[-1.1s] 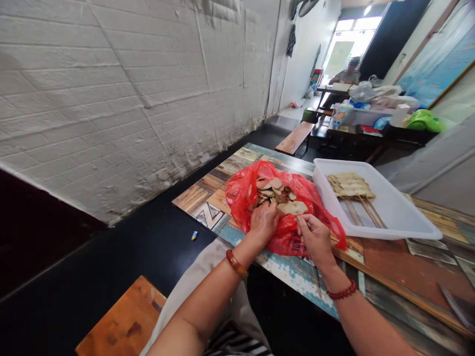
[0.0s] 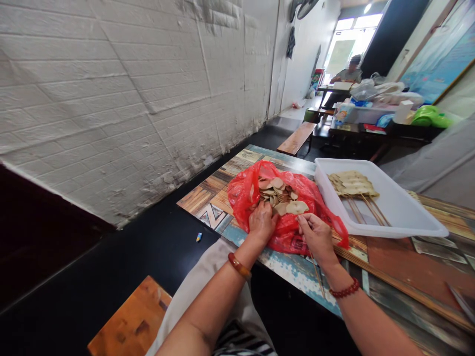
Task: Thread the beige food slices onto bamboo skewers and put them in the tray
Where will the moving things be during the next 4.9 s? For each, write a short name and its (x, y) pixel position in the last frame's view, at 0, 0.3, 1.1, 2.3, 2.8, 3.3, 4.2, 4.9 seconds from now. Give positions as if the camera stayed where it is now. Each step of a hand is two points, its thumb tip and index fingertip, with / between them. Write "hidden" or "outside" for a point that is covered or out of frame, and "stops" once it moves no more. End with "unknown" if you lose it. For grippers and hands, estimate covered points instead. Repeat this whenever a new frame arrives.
bamboo skewer: (308, 243) (308, 243) (299, 248) (295, 251) stops
beige food slice: (297, 207) (297, 207) (284, 216) (280, 221) (281, 221) (282, 220) (279, 222) (278, 222)
left hand: (276, 215)/(272, 211) (274, 214)/(273, 217) (271, 203)/(269, 203) (270, 206)/(266, 202) (272, 209)/(270, 205) (273, 211)/(272, 207) (269, 207)/(267, 204) (269, 208)/(267, 204)
right hand: (298, 217)/(297, 224) (299, 216)/(297, 223) (287, 225)/(286, 231) (282, 229)/(283, 237) stops

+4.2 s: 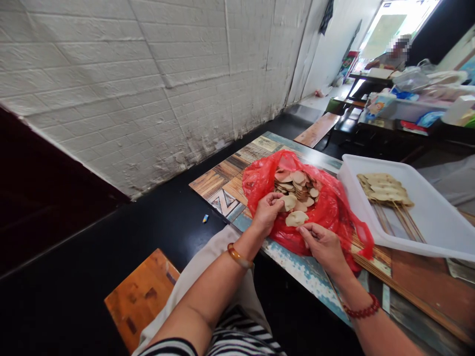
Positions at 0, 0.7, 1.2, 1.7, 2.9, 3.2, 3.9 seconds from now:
beige food slice: (296, 219) (295, 219) (296, 217) (296, 218) (297, 217) (300, 214) (291, 210)
left hand: (288, 201)/(284, 198) (288, 202)/(284, 198) (289, 203)/(286, 198) (290, 204)/(286, 204) (293, 204)/(290, 207) (295, 207)/(298, 203) (289, 199)/(291, 197)

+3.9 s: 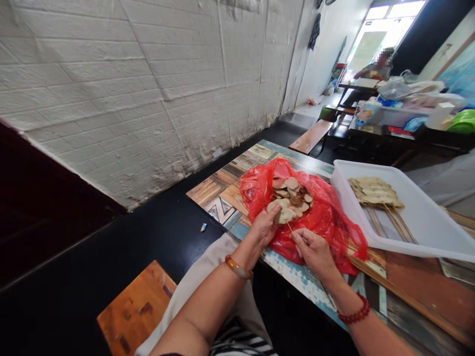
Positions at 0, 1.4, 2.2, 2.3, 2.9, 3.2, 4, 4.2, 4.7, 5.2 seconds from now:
bamboo skewer: (304, 257) (313, 253) (311, 253) (311, 254) (328, 245) (327, 242) (322, 241) (316, 242) (303, 250) (303, 250)
beige food slice: (286, 216) (299, 224) (297, 221) (297, 221) (319, 209) (318, 208) (311, 211) (304, 215) (290, 226) (290, 225)
beige food slice: (279, 206) (292, 212) (291, 210) (292, 210) (316, 197) (315, 196) (307, 199) (298, 204) (282, 215) (282, 215)
left hand: (283, 204)/(286, 203) (297, 212)/(300, 211) (294, 209)/(297, 209) (294, 209)/(298, 210) (280, 203)/(281, 205) (289, 208)/(293, 206) (282, 206)/(276, 205) (277, 200)/(272, 195) (271, 196)/(266, 195) (273, 198)/(268, 195)
right hand: (292, 233)/(293, 243) (298, 230)/(298, 241) (298, 231)/(297, 242) (298, 231)/(298, 242) (323, 218)/(317, 224) (321, 218)/(315, 224) (316, 221)/(311, 228) (309, 225)/(304, 233) (293, 234)/(293, 243) (293, 233)/(291, 242)

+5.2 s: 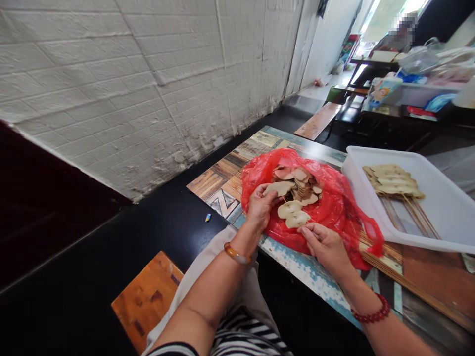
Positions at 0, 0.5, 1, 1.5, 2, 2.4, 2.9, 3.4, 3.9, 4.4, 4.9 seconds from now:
left hand: (279, 191)/(273, 187) (282, 195)/(277, 189) stops

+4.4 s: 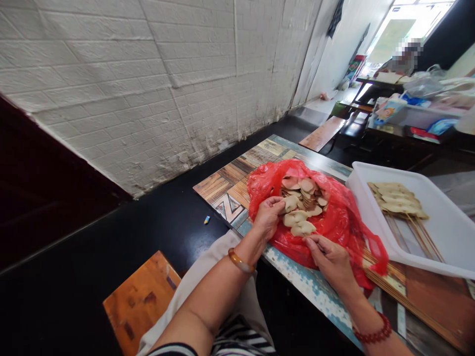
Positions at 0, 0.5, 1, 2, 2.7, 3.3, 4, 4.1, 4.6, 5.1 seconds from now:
left hand: (288, 203)/(285, 201) (289, 203)/(285, 201) (290, 205)/(286, 203) (295, 207)/(291, 206) (298, 209)/(298, 201) (294, 206)/(295, 199) (295, 206)/(298, 204) (296, 207)/(299, 206) (298, 209)/(301, 209) (299, 208)/(304, 207)

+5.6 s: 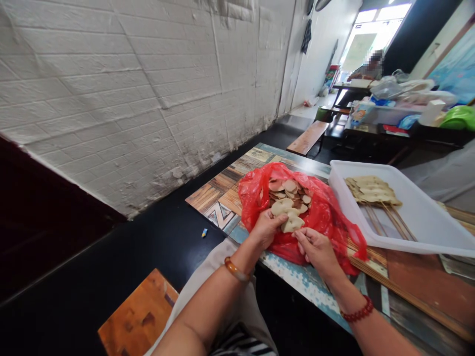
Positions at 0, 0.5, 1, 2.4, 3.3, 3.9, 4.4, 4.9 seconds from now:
bamboo skewer: (306, 251) (328, 237) (325, 240) (324, 234) (319, 228) (311, 230) (310, 230) hidden
beige food slice: (293, 225) (321, 210) (317, 212) (316, 211) (310, 215) (306, 217) (305, 217) hidden
beige food slice: (289, 216) (319, 199) (314, 203) (314, 200) (304, 206) (300, 209) (299, 209) hidden
beige food slice: (282, 207) (316, 189) (312, 192) (311, 190) (299, 195) (296, 199) (295, 199) hidden
small beige food slice: hidden hidden hidden (290, 184) (290, 179) stops
left hand: (290, 217)/(291, 208) (274, 203)/(275, 201) (278, 190)/(281, 188) (294, 185)/(287, 188) (292, 177)/(291, 179) (284, 178)/(285, 177) stops
right hand: (295, 232)/(296, 243) (325, 219)/(318, 224) (321, 219)/(315, 225) (321, 218)/(313, 224) (313, 220)/(310, 235) (306, 224)/(302, 236) (305, 224)/(303, 237) unknown

